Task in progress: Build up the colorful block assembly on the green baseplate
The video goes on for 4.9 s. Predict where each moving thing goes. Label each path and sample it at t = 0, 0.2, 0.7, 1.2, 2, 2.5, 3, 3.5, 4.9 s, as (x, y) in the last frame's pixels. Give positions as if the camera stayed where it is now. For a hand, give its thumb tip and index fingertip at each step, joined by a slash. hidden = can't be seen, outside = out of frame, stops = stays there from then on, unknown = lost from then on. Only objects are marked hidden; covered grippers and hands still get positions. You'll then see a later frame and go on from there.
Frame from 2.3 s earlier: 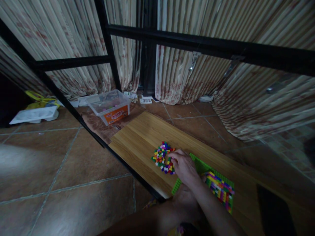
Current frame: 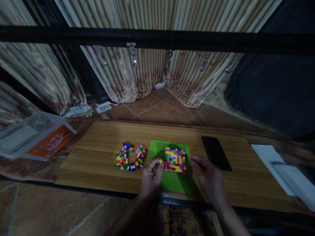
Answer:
small yellow block: (161, 161) (161, 162) (162, 161) (162, 162) (161, 161) (161, 160) (163, 160) (188, 155) (185, 150)
small green block: (191, 159) (186, 155) (183, 153) (183, 153) hidden hidden hidden hidden hidden
right hand: (191, 161)/(190, 159) (188, 158)/(187, 157) (183, 156)/(183, 154) (183, 156)/(186, 151) (183, 157)/(185, 150) (163, 163)/(159, 163) (166, 162)/(161, 165) (188, 158)/(187, 157) (185, 149)/(184, 149)

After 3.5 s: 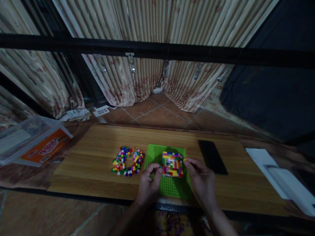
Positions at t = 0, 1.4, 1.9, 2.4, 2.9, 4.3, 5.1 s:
small yellow block: (185, 159) (182, 154) (180, 155) hidden hidden hidden hidden
left hand: (161, 170)/(162, 170) (161, 170)/(162, 170) (162, 170)/(162, 170) (160, 169)/(162, 168) (161, 170)/(163, 168) (164, 172)/(164, 159) (165, 173)/(164, 159)
right hand: (185, 163)/(184, 161) (182, 154)/(181, 153) (181, 156)/(179, 155) (182, 159)/(178, 155) (164, 169)/(161, 166) (171, 165)/(164, 160) (174, 167)/(167, 158)

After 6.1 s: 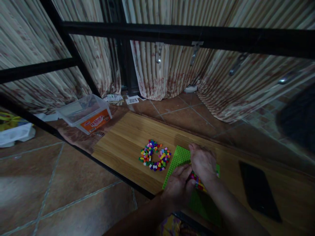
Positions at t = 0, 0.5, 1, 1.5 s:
left hand: (194, 182)/(196, 167) (196, 184)/(196, 169) (195, 188)/(199, 175) unknown
right hand: (191, 147)/(191, 148) (192, 145)/(189, 144) (157, 153)/(158, 153) (180, 165)/(178, 162)

